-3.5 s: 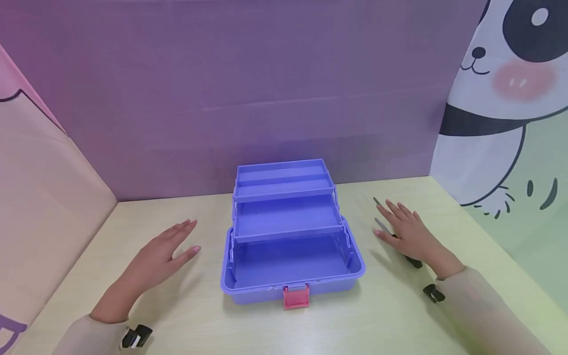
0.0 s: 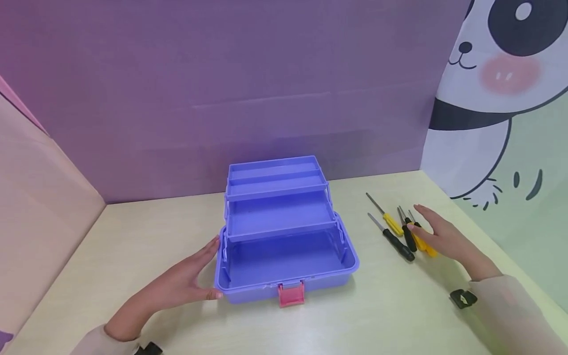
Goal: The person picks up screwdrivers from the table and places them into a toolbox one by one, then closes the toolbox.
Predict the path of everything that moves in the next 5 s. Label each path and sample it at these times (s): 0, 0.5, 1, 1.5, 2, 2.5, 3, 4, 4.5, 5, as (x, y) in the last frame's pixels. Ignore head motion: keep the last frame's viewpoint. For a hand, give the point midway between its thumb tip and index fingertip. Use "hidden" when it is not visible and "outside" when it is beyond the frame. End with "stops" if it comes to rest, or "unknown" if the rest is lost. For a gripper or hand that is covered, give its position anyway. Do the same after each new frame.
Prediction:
right hand: (400, 216) (404, 219) (407, 225) (412, 228) (415, 233) (416, 238) stops

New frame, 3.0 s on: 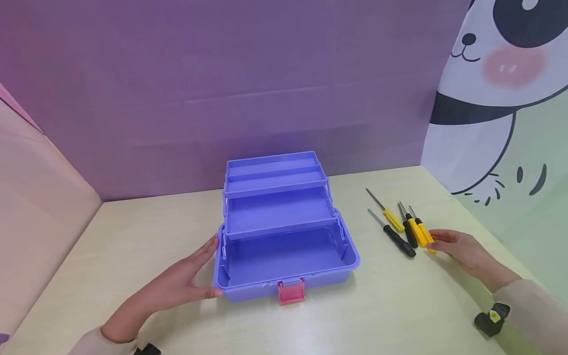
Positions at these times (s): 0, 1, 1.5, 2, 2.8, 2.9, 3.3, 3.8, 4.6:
small yellow screwdriver with black collar: (422, 227) (421, 227) (421, 226) (419, 224) (416, 216) (413, 213) (403, 209) (389, 206) (372, 204)
right hand: (415, 236) (413, 238) (415, 239) (416, 236) (412, 226) (409, 224) (398, 221) (387, 219) (374, 215)

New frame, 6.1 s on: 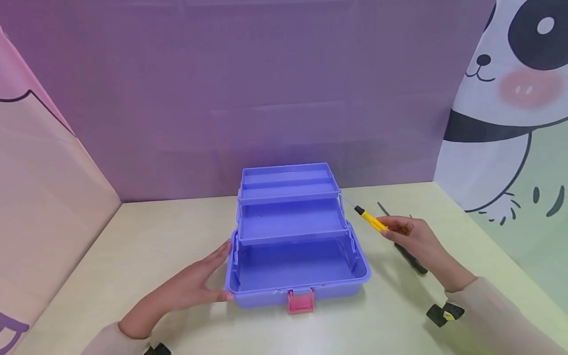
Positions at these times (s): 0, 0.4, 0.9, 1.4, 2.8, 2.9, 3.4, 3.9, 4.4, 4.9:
small yellow screwdriver with black collar: (365, 215) (359, 214) (352, 212) (343, 211) (321, 206) (320, 207) (313, 210) (307, 214) (304, 220) (300, 224)
right hand: (369, 226) (364, 224) (357, 221) (349, 218) (329, 211) (328, 211) (322, 213) (317, 216) (314, 220) (311, 222)

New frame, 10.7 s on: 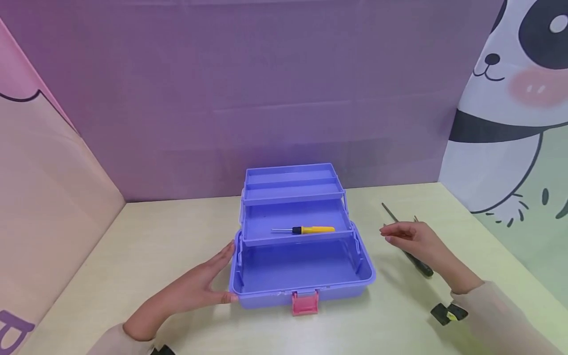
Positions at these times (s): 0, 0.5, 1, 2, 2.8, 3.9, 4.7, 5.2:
right hand: (373, 234) (383, 239) (390, 238) (408, 232) (416, 233) (418, 234) (423, 240) (422, 244)

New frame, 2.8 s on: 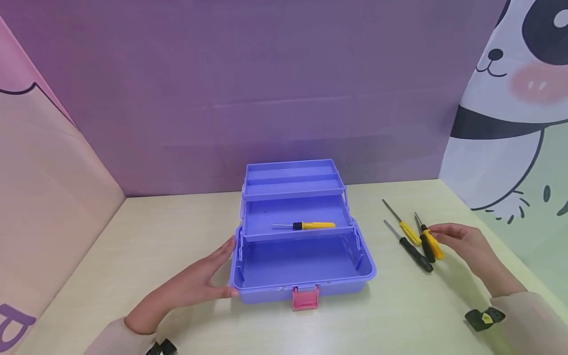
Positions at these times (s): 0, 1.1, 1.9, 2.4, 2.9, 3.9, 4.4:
right hand: (417, 229) (419, 231) (423, 237) (422, 241) (422, 242) (424, 242) (426, 238)

